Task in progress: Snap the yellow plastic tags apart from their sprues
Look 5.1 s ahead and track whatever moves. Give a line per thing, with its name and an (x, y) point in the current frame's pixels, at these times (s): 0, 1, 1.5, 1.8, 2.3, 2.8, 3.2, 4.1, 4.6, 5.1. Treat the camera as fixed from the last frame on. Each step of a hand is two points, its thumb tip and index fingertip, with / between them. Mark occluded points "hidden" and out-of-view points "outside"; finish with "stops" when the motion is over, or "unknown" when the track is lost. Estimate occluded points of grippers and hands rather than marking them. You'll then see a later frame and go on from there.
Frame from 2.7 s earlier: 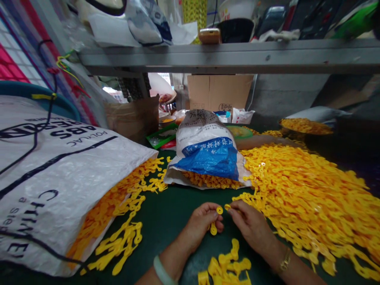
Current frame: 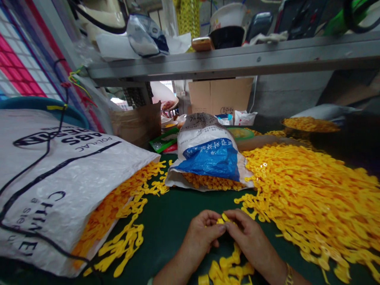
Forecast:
left hand: (226, 225)/(222, 220) (216, 219)/(219, 210) (218, 220)/(221, 212) (219, 219)/(221, 212) (220, 221)/(223, 212) (222, 221)/(224, 214) (222, 222)/(224, 214) (220, 217)/(225, 212) (218, 216)/(222, 210) (218, 217)/(221, 210)

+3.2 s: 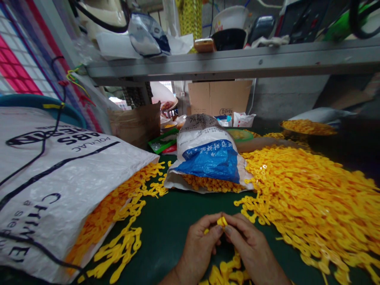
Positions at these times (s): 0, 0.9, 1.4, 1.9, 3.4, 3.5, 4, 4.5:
yellow plastic link with pins: (225, 222) (228, 221) (228, 220) (227, 220) (226, 221) (226, 221) (225, 222) (228, 237)
right hand: (226, 225)/(217, 219) (228, 220)/(221, 214) (228, 221)/(221, 213) (227, 221)/(220, 214) (227, 225)/(218, 217) (227, 225)/(218, 217) (228, 234)/(218, 216) (225, 226)/(217, 219)

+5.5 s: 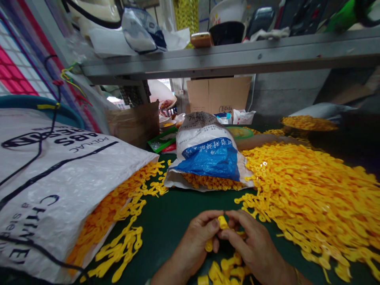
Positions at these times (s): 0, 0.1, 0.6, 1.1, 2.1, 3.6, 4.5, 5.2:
yellow plastic link: (209, 245) hidden hidden hidden (212, 233) (222, 234) hidden hidden
yellow plastic link with pins: (233, 232) (225, 225) (226, 233) (225, 237) (225, 224) (230, 221) hidden hidden
small yellow plastic cap: (223, 222) (222, 222) (221, 229) (223, 235) (222, 222) (227, 218) hidden hidden
yellow plastic link with pins: hidden hidden hidden hidden hidden hidden (245, 210) (251, 223)
left hand: (219, 220)/(223, 215) (219, 221)/(221, 215) (222, 226)/(223, 231) (224, 230)/(224, 235) (214, 212)/(221, 212) (224, 226)/(231, 216) (165, 194)/(166, 194) (229, 195)/(229, 192)
right hand: (226, 229)/(223, 220) (225, 230)/(221, 222) (226, 236)/(221, 233) (226, 238)/(222, 241) (224, 226)/(218, 218) (227, 222)/(223, 219) (245, 199)/(245, 202) (249, 212)/(246, 225)

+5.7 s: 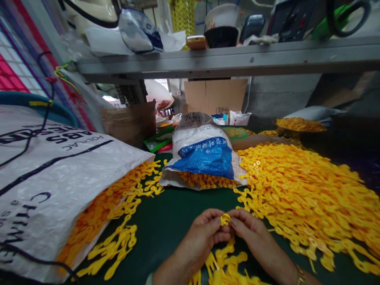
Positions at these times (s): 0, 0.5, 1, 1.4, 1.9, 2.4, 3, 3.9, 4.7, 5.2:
yellow plastic link with pins: (229, 221) (237, 230) (235, 230) (234, 231) (227, 222) (221, 221) (233, 229) (222, 218) (227, 217) (223, 228)
small yellow plastic cap: (224, 219) (222, 218) (221, 218) (221, 218) (222, 220) (218, 221) (224, 216) (216, 210) (220, 204) (218, 210)
left hand: (223, 217)/(224, 216) (222, 220)/(222, 214) (220, 220)/(222, 215) (221, 220)/(223, 216) (224, 222)/(226, 217) (221, 223)/(225, 219) (161, 195)/(164, 191) (212, 210)/(212, 211) (211, 209)/(211, 198) (216, 216)/(221, 208)
right hand: (230, 219)/(225, 219) (232, 220)/(227, 217) (231, 222)/(225, 218) (229, 223)/(223, 219) (227, 227)/(216, 222) (223, 235)/(211, 225) (228, 218)/(224, 211) (219, 212)/(213, 204) (220, 207)/(217, 201) (221, 215)/(215, 209)

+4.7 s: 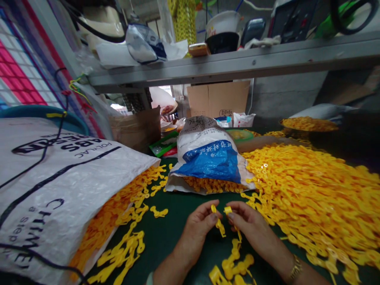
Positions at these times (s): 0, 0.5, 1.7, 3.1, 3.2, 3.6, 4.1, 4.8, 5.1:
yellow plastic link with pins: (235, 224) (232, 236) (214, 260) stops
small yellow plastic cap: (228, 210) (226, 217) (200, 261) (200, 261) (200, 261) (200, 261) hidden hidden hidden
yellow plastic link: (218, 220) (223, 233) (207, 242) (207, 242) (207, 242) (207, 242) hidden hidden hidden
yellow plastic link with pins: hidden hidden hidden (253, 218) (254, 221) (249, 228) (239, 239) stops
small yellow plastic cap: hidden hidden hidden hidden hidden (218, 204) (222, 223) stops
left hand: (219, 215)/(218, 203) (224, 222)/(229, 214) (157, 214)/(164, 214) (215, 195)/(216, 187) (212, 196)/(215, 185) (219, 207)/(218, 201) (223, 225)/(223, 215) (226, 225)/(224, 217) (226, 227)/(225, 219)
right hand: (228, 213)/(224, 207) (229, 222)/(222, 215) (253, 216)/(254, 224) (255, 209)/(247, 214) (254, 211)/(246, 213) (245, 219)/(237, 211) (235, 230)/(225, 221) stops

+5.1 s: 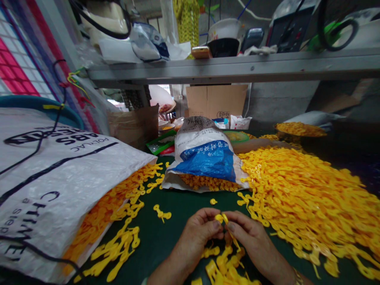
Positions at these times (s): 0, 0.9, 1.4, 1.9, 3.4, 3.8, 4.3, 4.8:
yellow plastic link: (162, 213) (162, 213) (162, 213) (162, 213) (221, 220) (222, 227) (227, 234) (228, 234)
yellow plastic link with pins: (232, 232) (228, 226) (230, 234) (225, 225) (235, 240) (235, 235) (233, 228) (234, 227)
small yellow plastic cap: (218, 219) (220, 220) (223, 225) (222, 224) (226, 222) (231, 218) stops
left hand: (221, 222)/(220, 215) (223, 225)/(221, 218) (225, 230)/(228, 225) (224, 229)/(227, 226) (221, 215)/(216, 203) (221, 218)/(221, 211) (226, 219)/(230, 215) (230, 226)/(234, 212)
right hand: (228, 222)/(219, 215) (229, 225)/(222, 220) (228, 228)/(218, 227) (230, 240)/(217, 220) (231, 220)/(223, 216) (233, 222)/(226, 212) (233, 222)/(227, 216) (235, 227)/(228, 217)

